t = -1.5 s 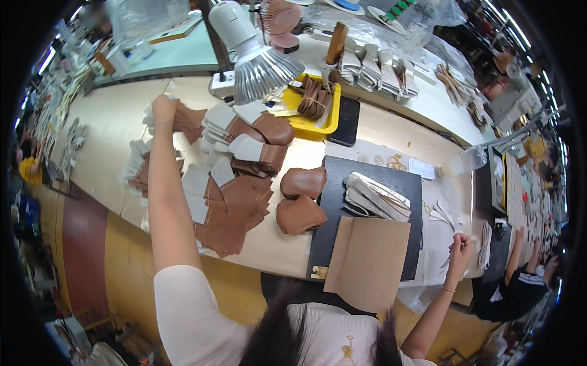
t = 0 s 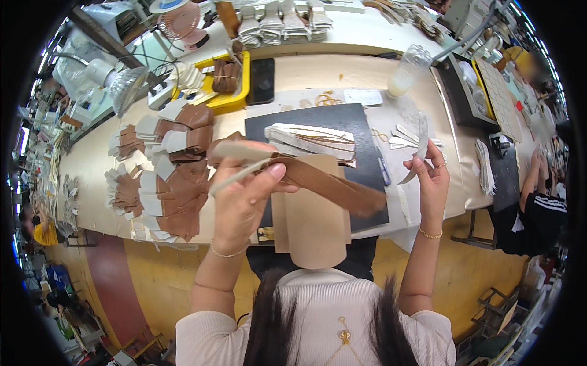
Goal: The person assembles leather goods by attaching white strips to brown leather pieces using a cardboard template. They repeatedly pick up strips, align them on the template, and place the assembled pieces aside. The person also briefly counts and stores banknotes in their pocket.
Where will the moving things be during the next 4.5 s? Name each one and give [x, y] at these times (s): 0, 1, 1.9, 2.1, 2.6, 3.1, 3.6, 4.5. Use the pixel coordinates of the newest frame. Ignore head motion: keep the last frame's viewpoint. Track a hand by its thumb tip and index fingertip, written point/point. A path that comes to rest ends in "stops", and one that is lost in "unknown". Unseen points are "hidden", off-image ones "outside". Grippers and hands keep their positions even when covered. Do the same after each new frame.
brown leather strap with white tab: [307, 176] [311, 178] [312, 169] [290, 139] [377, 225] [328, 224] [315, 226] [321, 226]
brown leather strap with white tab: [307, 180] [314, 180] [318, 170] stops
white reinforcement strip: [422, 146] [327, 209] [310, 206] [321, 202] [376, 191] [351, 236] [316, 230] [321, 231]
left hand: [275, 168]/[267, 151] [273, 181]/[265, 172] [270, 161]/[272, 173] [202, 136]/[225, 143] [234, 193]/[270, 180] [287, 224]/[290, 218] [280, 218]/[294, 223] [291, 230]/[293, 220]
right hand: [417, 158]/[422, 140] [328, 214]/[331, 209] [313, 215]/[310, 206] [314, 212]/[310, 202] [325, 232]/[316, 217] [358, 239]/[360, 232] [322, 227]/[330, 227] [333, 230]/[341, 226]

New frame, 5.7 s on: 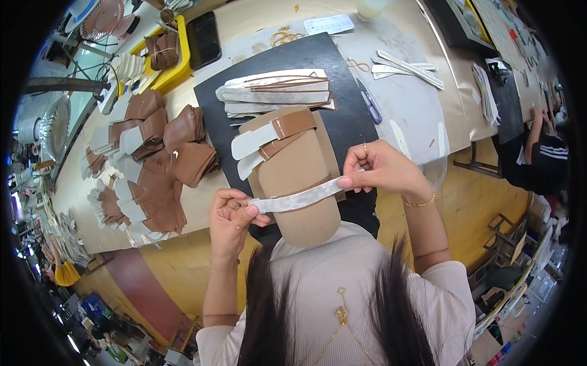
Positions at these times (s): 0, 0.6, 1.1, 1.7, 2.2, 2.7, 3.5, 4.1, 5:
brown leather strap with white tab: [303, 193] [293, 200] [300, 192] [292, 192] [357, 218] [278, 93] stops
brown leather strap with white tab: [281, 127] [281, 127] [281, 127] [281, 127] [281, 127] [281, 127] [296, 163] [296, 196] [298, 195]
white reinforcement strip: [305, 198] [292, 202] [300, 195] [291, 194] [349, 225] [277, 95] stops
white reinforcement strip: hidden hidden hidden hidden hidden [394, 59] [305, 188] [389, 155] [298, 201]
left hand: [252, 206]/[241, 193] [253, 204]/[242, 190] [255, 204]/[243, 191] [258, 204]/[241, 187] [288, 226]/[289, 209] [224, 91]/[222, 94] [270, 178]/[256, 175] [263, 206]/[258, 201] [270, 207]/[274, 192]
right hand: [340, 183]/[351, 181] [326, 177]/[330, 183] [337, 167]/[335, 160] [329, 235]/[313, 178] [402, 72]/[400, 63] [401, 64]/[402, 58] [334, 179]/[326, 175] [395, 159]/[387, 158] [301, 199]/[313, 197]

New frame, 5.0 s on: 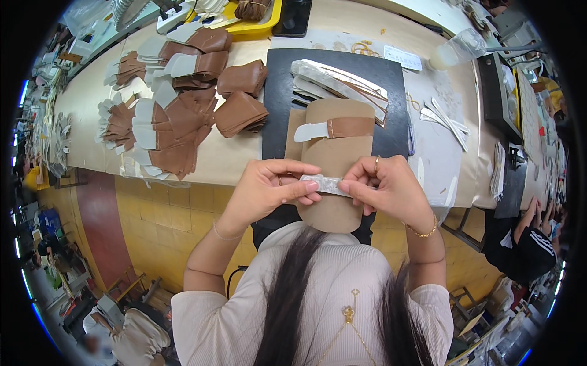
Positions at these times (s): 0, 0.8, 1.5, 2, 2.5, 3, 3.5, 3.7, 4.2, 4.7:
brown leather strap with white tab: [336, 182] [336, 183] [334, 183] [322, 187] [316, 187] [344, 184] [327, 186] [333, 200] [354, 95] [346, 93]
white reinforcement strip: [338, 187] [339, 188] [332, 190] [323, 190] [318, 190] [346, 187] [325, 188] [329, 204] [353, 97] [344, 94]
white reinforcement strip: hidden hidden hidden hidden hidden hidden hidden hidden [443, 117] [456, 114]
left hand: [309, 182]/[315, 171] [305, 179]/[307, 170] [283, 178]/[282, 167] [280, 177]/[279, 167] [276, 174]/[274, 164] [276, 181]/[276, 170] [289, 179]/[291, 170] [295, 189]/[298, 175] [316, 78]/[317, 70] [301, 135]/[302, 126]
right hand: [345, 185]/[351, 189] [354, 188]/[360, 190] [379, 195]/[380, 195] [364, 185]/[365, 188] [358, 183]/[354, 189] [302, 235]/[303, 197] [367, 217]/[363, 177] [400, 172]/[389, 159] [444, 116]/[446, 112] [449, 114]/[454, 114]

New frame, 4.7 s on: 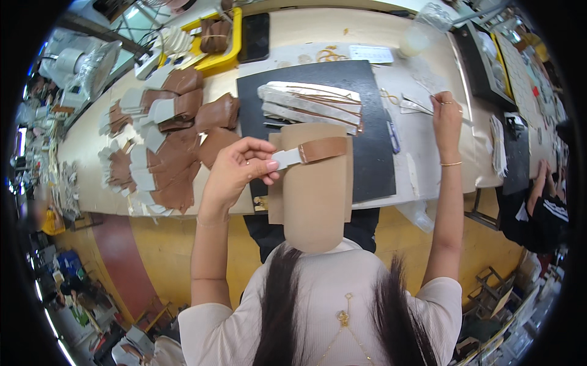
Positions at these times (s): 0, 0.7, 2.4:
brown leather strap with white tab: [314, 151] [327, 200] [322, 207]
white reinforcement strip: [438, 98] [331, 208] [325, 214]
left hand: [274, 160]/[274, 150] [288, 199]/[295, 196] [282, 214]/[284, 202]
right hand: [431, 100]/[436, 99] [348, 204]/[353, 203] [339, 215]/[351, 210]

